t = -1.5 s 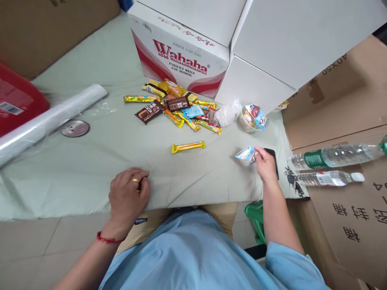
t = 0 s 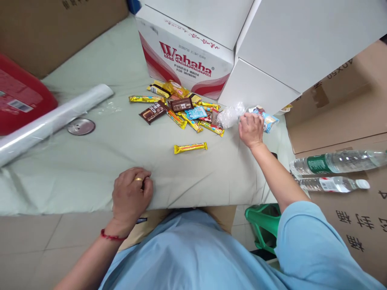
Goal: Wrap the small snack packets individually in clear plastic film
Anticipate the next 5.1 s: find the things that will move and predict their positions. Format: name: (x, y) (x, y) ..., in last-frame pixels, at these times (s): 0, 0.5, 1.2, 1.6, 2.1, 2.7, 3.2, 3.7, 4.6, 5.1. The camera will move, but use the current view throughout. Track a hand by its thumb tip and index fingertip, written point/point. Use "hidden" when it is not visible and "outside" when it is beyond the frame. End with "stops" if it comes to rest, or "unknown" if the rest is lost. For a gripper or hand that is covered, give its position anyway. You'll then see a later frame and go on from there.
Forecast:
light blue snack packet: (268, 121) (265, 120) (256, 118) (258, 119) (254, 116) (257, 117) (264, 121) (268, 125) stops
right hand: (240, 124)/(239, 118) (260, 131)/(259, 125) (269, 122)/(265, 127) (274, 119)/(276, 117) (260, 116)/(258, 117) (257, 121)/(262, 114) (254, 135)/(254, 126) (244, 140)/(240, 137) (244, 127)/(243, 129) (240, 131)/(239, 129)

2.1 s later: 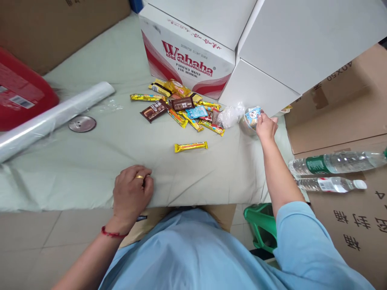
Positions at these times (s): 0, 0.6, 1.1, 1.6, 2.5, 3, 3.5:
light blue snack packet: (254, 116) (257, 118) (264, 121) (267, 126) stops
right hand: (260, 117)/(258, 117) (257, 121)/(261, 115) (254, 135)/(254, 126) (244, 140)/(240, 137) (244, 128)/(243, 130) (240, 132)/(239, 129) (245, 121)/(243, 120)

